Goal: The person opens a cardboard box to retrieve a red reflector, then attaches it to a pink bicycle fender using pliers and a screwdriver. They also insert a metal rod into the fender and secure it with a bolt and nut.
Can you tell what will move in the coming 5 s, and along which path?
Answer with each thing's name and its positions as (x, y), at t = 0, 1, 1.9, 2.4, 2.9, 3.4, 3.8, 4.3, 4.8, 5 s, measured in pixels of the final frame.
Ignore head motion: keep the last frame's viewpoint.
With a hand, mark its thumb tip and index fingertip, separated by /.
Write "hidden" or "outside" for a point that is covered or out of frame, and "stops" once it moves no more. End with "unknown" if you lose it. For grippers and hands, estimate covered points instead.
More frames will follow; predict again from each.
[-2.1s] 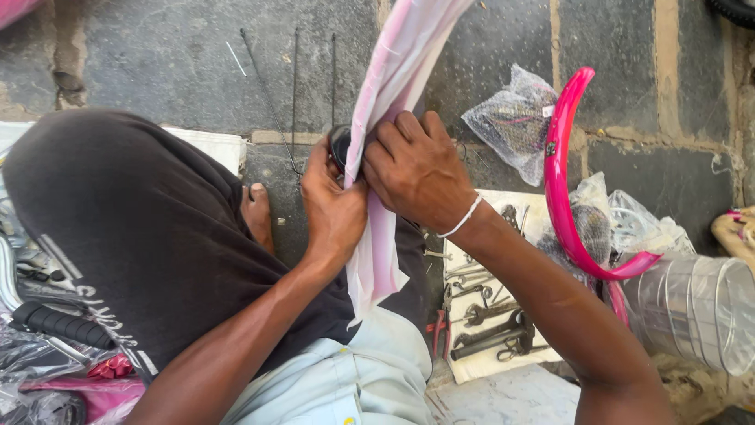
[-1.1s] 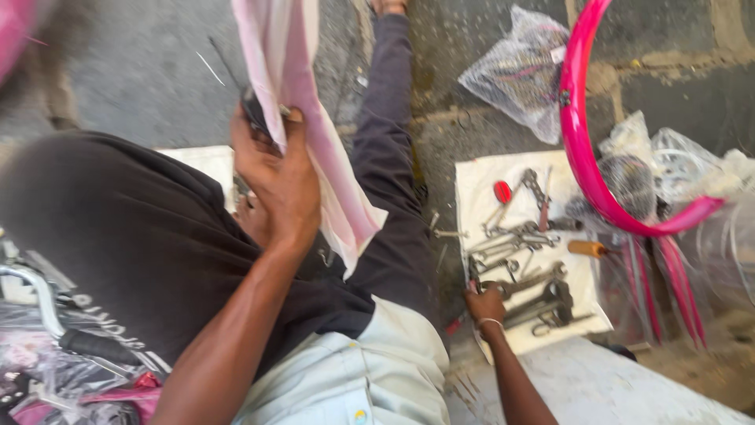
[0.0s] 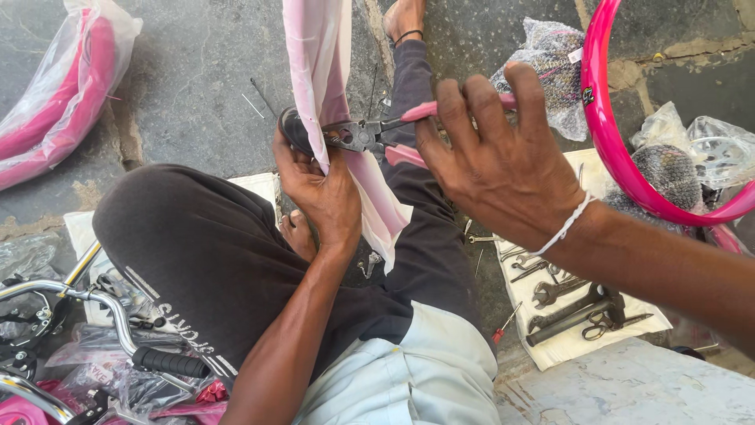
pliers with pink-red handles: (389, 136) (393, 142) (387, 164) (407, 152) (394, 149) (390, 145) (390, 143) (386, 146) (393, 148) (394, 151)
left hand: (336, 141)/(294, 112) (336, 142)/(292, 111) (332, 146)/(290, 113) (334, 140)/(299, 114) (338, 143)/(303, 113) (339, 144)/(298, 112) (342, 142)/(304, 113) (338, 143)/(305, 113) stops
right hand: (444, 143)/(444, 112) (437, 148)/(448, 124) (427, 193)/(453, 179) (469, 177)/(468, 144) (428, 179)/(453, 164) (453, 160)/(463, 138) (455, 137)/(475, 113) (456, 171)/(466, 145) (463, 172)/(479, 156) (456, 202)/(463, 170)

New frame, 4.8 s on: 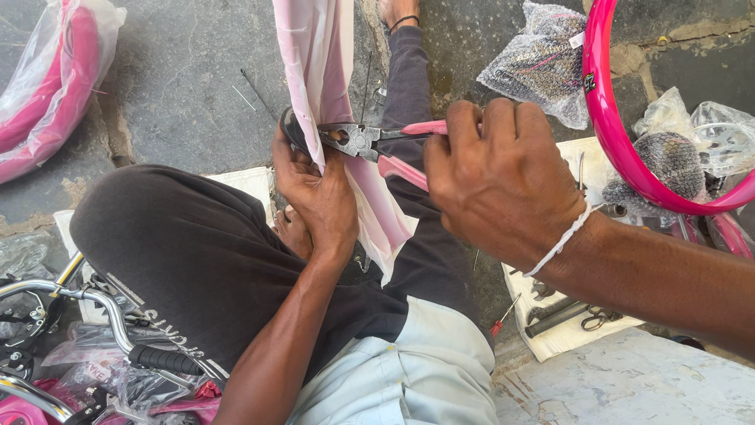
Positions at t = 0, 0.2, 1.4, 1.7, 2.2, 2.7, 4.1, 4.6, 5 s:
pink fender in plastic wrap: (322, 89) (326, 90) (177, 37) (192, 26) (312, 37) (349, 41) hidden (343, 177) (346, 168)
red oval reflector with black back: (294, 129) (296, 131) (200, 144) (228, 153) (328, 54) (352, 22) hidden hidden hidden
pliers with pink-red handles: (383, 144) (386, 147) hidden hidden (495, 293) (495, 293) (495, 293) (495, 274) (488, 253)
small red-handled screwdriver: (504, 318) (504, 318) (504, 318) (504, 318) (504, 318) (504, 318) hidden (524, 252) (511, 237)
left hand: (336, 139)/(301, 108) (338, 142)/(303, 111) (249, 135)/(173, 132) (271, 149)/(186, 140) (301, 150)/(314, 151) (363, 111)/(375, 105) unknown
right hand: (460, 167)/(477, 150) (453, 198)/(460, 165) (437, 201)/(448, 185) (255, 89)/(251, 73) outside outside (513, 309)/(527, 309) (495, 287)/(504, 279) (471, 262)/(482, 269)

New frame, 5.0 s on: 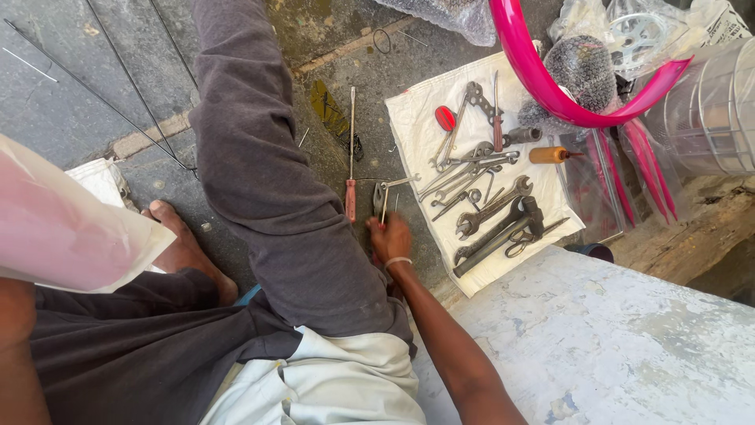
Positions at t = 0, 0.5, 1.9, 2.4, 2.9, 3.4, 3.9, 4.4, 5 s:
pink fender in plastic wrap: (71, 230) (93, 132) (129, 30) (154, 47) (147, 51) (153, 38) outside outside outside
red oval reflector with black back: hidden hidden outside outside outside outside (282, 29) (343, 98) (363, 79)
pliers with pink-red handles: (379, 213) (180, 272) hidden hidden hidden hidden hidden hidden hidden
green-handled screwdriver: (302, 208) (302, 208) (221, 291) (199, 275) (253, 272) (228, 242) (273, 235) (323, 203) (354, 179)
left hand: (4, 243)/(46, 215) outside (9, 217)/(68, 174) (49, 200)/(93, 168) (11, 211)/(64, 165) (30, 208)/(87, 163) (198, 174)/(197, 167) (312, 155)/(293, 152) outside
right hand: (369, 218)/(382, 222) (373, 98)/(381, 105) (124, 337)/(133, 338) (127, 303)/(114, 330) (169, 329)/(214, 307) (156, 291)/(178, 255) (257, 287)/(281, 223) (314, 222)/(319, 202) (333, 200)/(354, 167)

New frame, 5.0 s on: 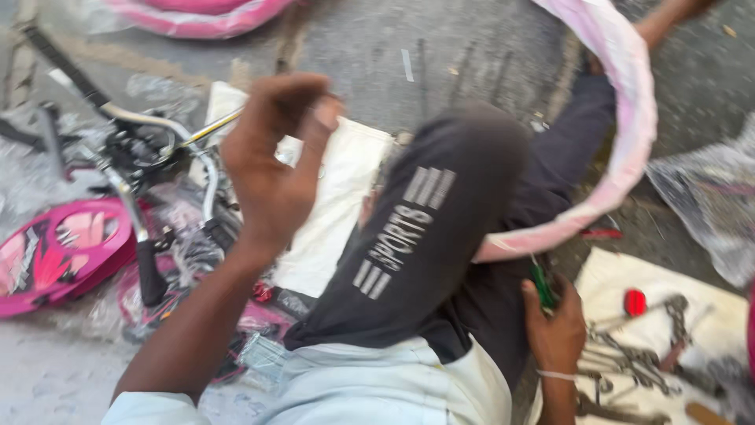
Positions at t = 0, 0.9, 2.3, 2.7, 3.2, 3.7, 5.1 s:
green-handled screwdriver: (541, 283) (538, 277) (534, 273) (533, 274) (531, 270) (531, 268) (505, 279)
left hand: (334, 119)/(322, 101) (296, 171)/(295, 166) (269, 152)/(263, 152) (279, 158)/(272, 160) (295, 171)/(296, 165) (282, 160)/(280, 163) (313, 201)/(319, 188)
right hand: (527, 284)/(558, 276) (530, 292)/(539, 299) (520, 285)/(530, 290) (519, 285)/(529, 289) (516, 282)/(524, 286) (515, 281)/(523, 283) (317, 238)/(320, 230)

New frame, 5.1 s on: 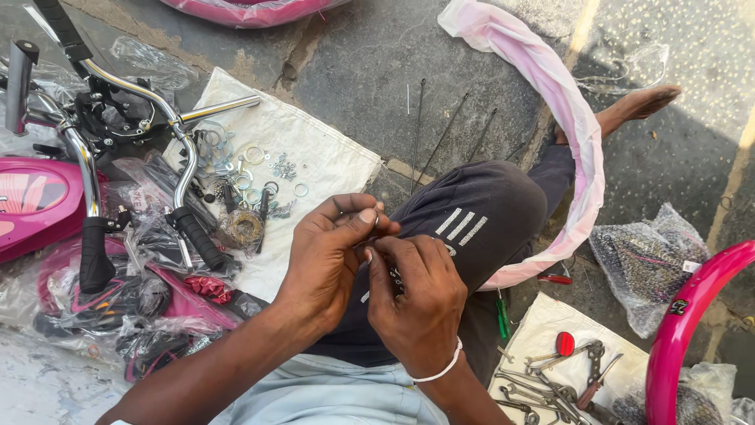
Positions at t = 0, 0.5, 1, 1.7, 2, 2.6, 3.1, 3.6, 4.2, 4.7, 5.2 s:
pink fender in plastic wrap: (578, 124) (578, 124) (578, 124) (578, 124) (578, 124) (578, 124) (578, 124) (578, 124) (553, 222) (549, 225) (546, 231)
red oval reflector with black back: (554, 275) (554, 275) (554, 275) (554, 275) (554, 275) (554, 275) (554, 275) (554, 275) (558, 271) (569, 271) (569, 271)
small silver bolt: (375, 220) (408, 258) (437, 312) (472, 344) (471, 336) (476, 342) (467, 350) (508, 354) hidden hidden (501, 290)
left hand: (368, 213)/(372, 201) (398, 249)/(390, 224) (432, 302)/(418, 271) (452, 326)/(441, 301) (459, 329)/(446, 305) (467, 334)/(466, 306) (463, 352)/(464, 302) (484, 332)/(484, 311) (485, 288)/(491, 265) (491, 291)/(494, 275) (488, 291)/(492, 276)
right hand: (373, 250)/(380, 244) (399, 264)/(411, 262) (436, 304)/(461, 278) (487, 351)/(473, 334) (486, 346)/(477, 331) (469, 350)/(476, 344) (457, 366)/(474, 354) (499, 362)/(508, 365) (497, 310)/(506, 313) (485, 348)/(491, 345) (504, 295)/(505, 289)

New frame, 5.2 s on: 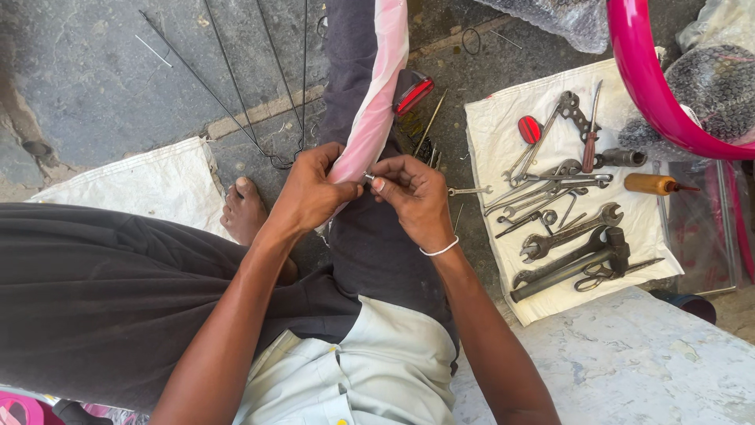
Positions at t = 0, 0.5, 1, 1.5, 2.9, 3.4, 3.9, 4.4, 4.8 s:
pink fender in plastic wrap: (389, 59) (371, 59) (379, 20) outside (201, 138) outside outside outside outside
red oval reflector with black back: (412, 92) (406, 99) (413, 87) (351, 163) hidden hidden outside (20, 147) hidden
small silver bolt: (369, 177) (361, 184) (368, 169) hidden (316, 279) (91, 236) (122, 230) (145, 228) (147, 218)
black wire fender stay: (278, 77) (278, 77) (278, 77) (278, 77) (278, 77) (289, 69) (296, 61) (285, 50) hidden
left hand: (358, 191)/(354, 171) (357, 194)/(357, 174) (365, 177)/(345, 158) (233, 230)/(218, 226) (317, 307)/(322, 277) (109, 246)/(95, 221) (138, 242)/(131, 224) (153, 243)/(153, 223) (160, 234)/(155, 209)
right hand: (375, 180)/(373, 171) (363, 186)/(366, 179) (380, 165)/(374, 169) (337, 63)/(327, 50) (294, 75)/(290, 2) (299, 179)/(296, 160) (316, 165)/(303, 147) (265, 113)/(268, 105) (396, 183)/(417, 166)

